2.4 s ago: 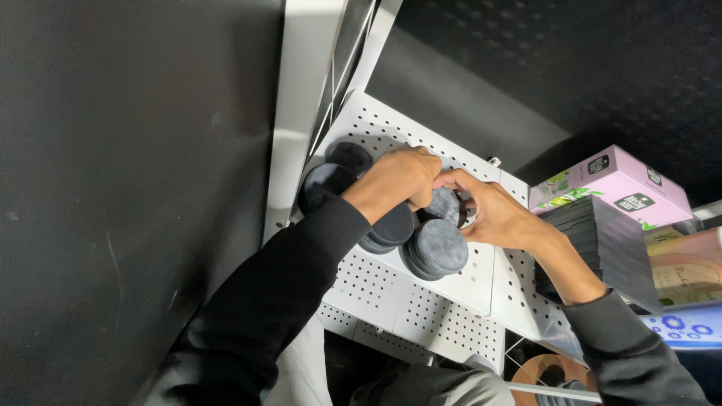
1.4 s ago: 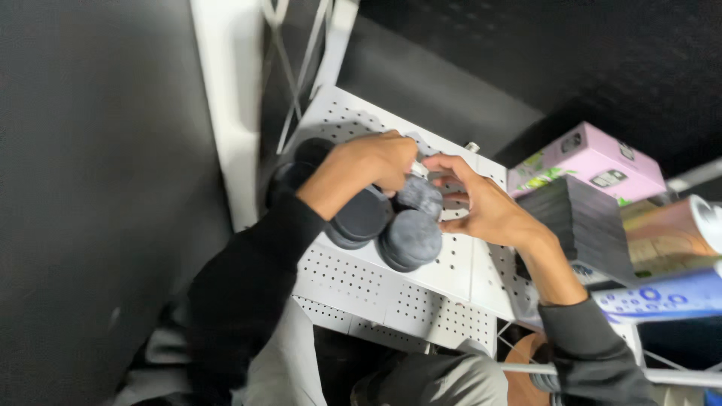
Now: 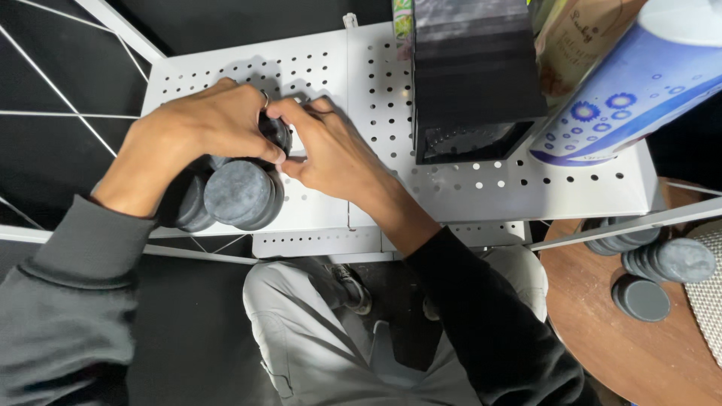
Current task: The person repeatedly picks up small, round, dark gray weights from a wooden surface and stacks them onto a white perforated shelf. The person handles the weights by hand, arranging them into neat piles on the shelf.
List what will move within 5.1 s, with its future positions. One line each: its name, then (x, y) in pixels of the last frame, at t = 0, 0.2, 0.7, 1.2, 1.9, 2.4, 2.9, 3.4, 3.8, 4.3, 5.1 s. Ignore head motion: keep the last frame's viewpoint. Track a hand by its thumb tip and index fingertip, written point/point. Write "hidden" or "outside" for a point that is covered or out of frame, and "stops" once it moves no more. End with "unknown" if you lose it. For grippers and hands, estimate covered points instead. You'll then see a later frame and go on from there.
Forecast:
mottled gray round weight: (272, 133) (273, 134) (275, 131) (273, 130) (268, 136) (260, 137) (257, 136) (257, 142) stops
black round weight: (635, 231) (635, 231) (635, 231) (635, 231) (635, 231) (635, 231) (635, 231) (635, 231) (635, 231) (639, 226) (626, 268)
left hand: (280, 163)/(259, 134) (279, 160)/(251, 147) (279, 159)/(251, 146) (283, 155)/(267, 126) (283, 148)/(266, 117) (214, 127)/(216, 108) (158, 163)/(165, 125) (205, 176)/(224, 149) (499, 316)/(508, 317) (602, 266)/(597, 247) (609, 308)/(597, 292)
right hand: (284, 167)/(271, 115) (284, 165)/(274, 118) (285, 164)/(275, 116) (288, 160)/(275, 115) (285, 161)/(269, 124) (286, 164)/(260, 113) (288, 162)/(263, 112) (311, 187)/(294, 174) (517, 302)/(516, 299) (610, 249)/(660, 225) (590, 289)/(647, 253)

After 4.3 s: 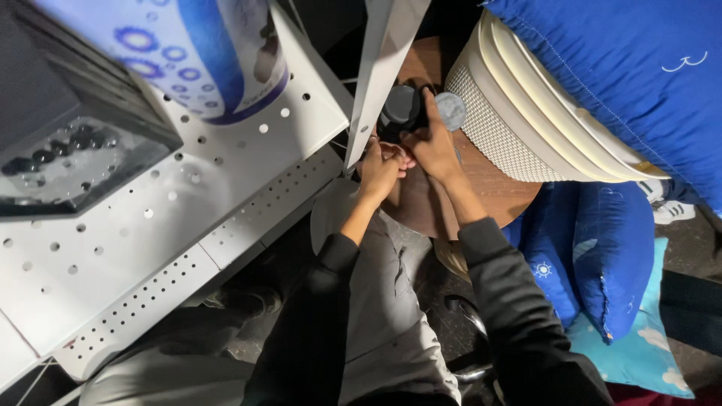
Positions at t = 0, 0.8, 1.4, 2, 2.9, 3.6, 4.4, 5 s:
black round weight: (403, 105) (393, 164) outside outside outside outside outside outside
left hand: (403, 153)/(394, 138) (408, 200)/(398, 188) outside outside outside outside outside outside
right hand: (398, 137)/(420, 92) (388, 193)/(409, 133) outside outside outside outside outside outside

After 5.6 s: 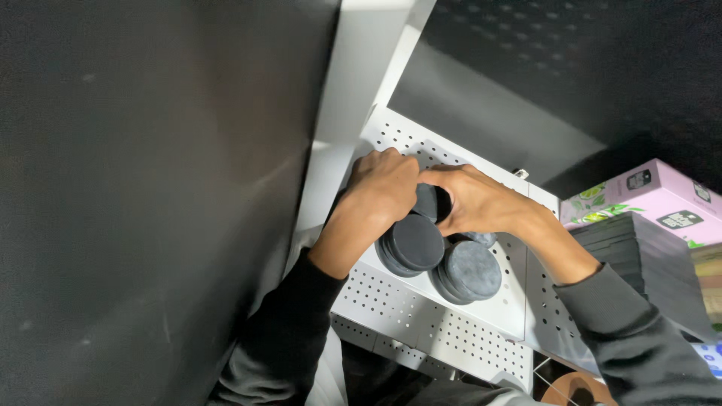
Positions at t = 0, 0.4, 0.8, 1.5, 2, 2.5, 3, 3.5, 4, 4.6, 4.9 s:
left hand: (401, 171)/(400, 191) (403, 175)/(397, 193) (394, 183)/(387, 190) (394, 171)/(382, 186) (392, 175)/(380, 186) (408, 175)/(400, 181) outside outside outside/(583, 396) outside outside
right hand: (423, 243)/(405, 194) (419, 242)/(411, 199) (429, 237)/(407, 195) (448, 228)/(418, 184) (437, 234)/(420, 195) (481, 218)/(469, 158) outside outside outside outside outside

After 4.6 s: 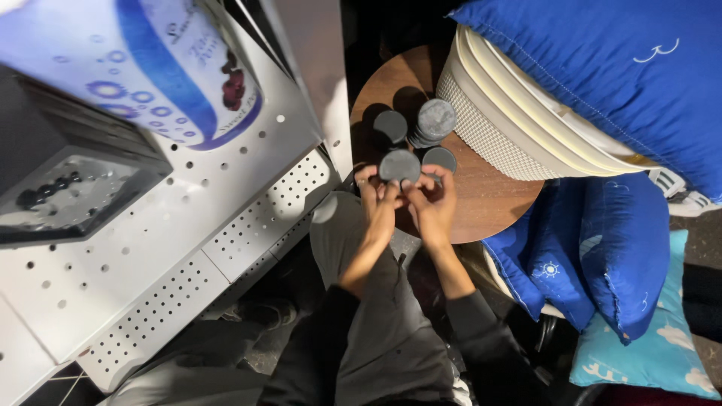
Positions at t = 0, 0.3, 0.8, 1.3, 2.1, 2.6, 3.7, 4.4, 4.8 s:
mottled gray round weight: (399, 169) (365, 232) outside outside outside outside outside outside outside
left hand: (396, 177)/(379, 165) (358, 244)/(337, 221) outside outside outside outside outside outside outside
right hand: (405, 183)/(422, 168) (371, 261)/(388, 200) outside outside outside outside outside outside outside

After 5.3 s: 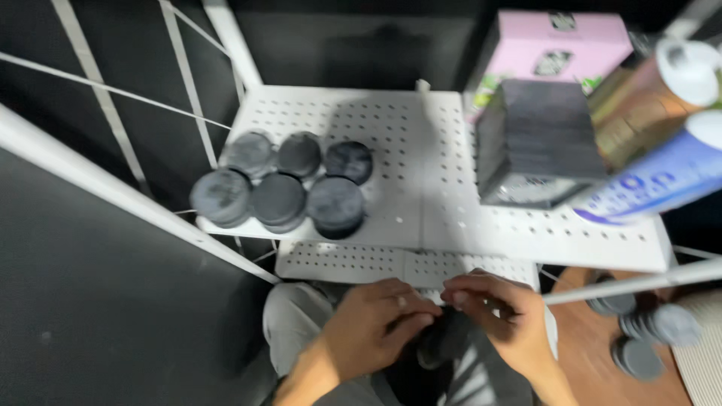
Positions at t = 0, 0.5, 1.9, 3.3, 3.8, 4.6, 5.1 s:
dark gray round weight: (616, 299) (616, 299) (597, 341) (347, 149) (343, 151) (342, 155) (361, 158)
left hand: (431, 319)/(441, 316) (552, 349)/(567, 344) (585, 349)/(564, 322) (316, 150)/(332, 130) (307, 149)/(331, 144) (312, 148)/(325, 148) (364, 163)/(352, 139)
right hand: (457, 296)/(449, 292) (579, 353)/(584, 338) (601, 354)/(622, 347) (359, 181)/(349, 138) (356, 179)/(343, 142) (350, 185)/(338, 146) (355, 189)/(351, 114)

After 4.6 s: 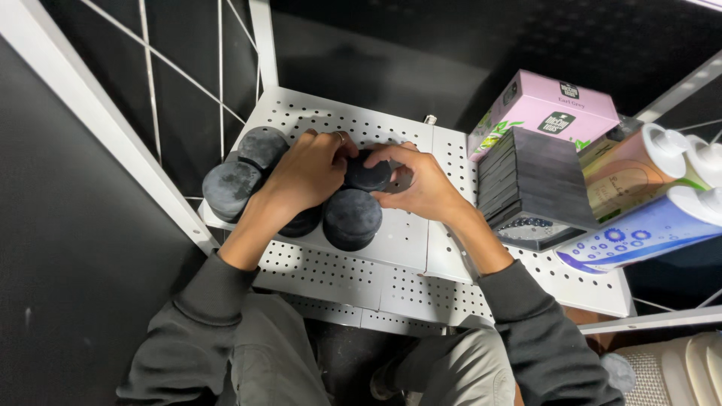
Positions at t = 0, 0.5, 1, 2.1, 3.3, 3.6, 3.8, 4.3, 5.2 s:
dark gray round weight: (368, 170) (383, 176) (372, 176) (372, 172) (360, 169) (361, 169) (365, 169) (394, 180) hidden
smooth gray round weight: (589, 405) (589, 405) (589, 405) (589, 405) (589, 405) (589, 405) (589, 405) (589, 405) (572, 394)
left hand: (339, 158)/(350, 160) (392, 181)/(379, 157) (386, 191)/(378, 159) (389, 191)/(380, 157) (359, 167)/(360, 152) (357, 161)/(357, 154) (360, 162)/(359, 157) (478, 346)/(483, 346) outside/(542, 377)
right hand: (369, 200)/(365, 160) (372, 205)/(380, 134) (365, 206)/(378, 136) (361, 205)/(376, 136) (380, 181)/(374, 147) (379, 175)/(374, 149) (384, 174)/(379, 149) (492, 333)/(481, 328) (560, 405)/outside

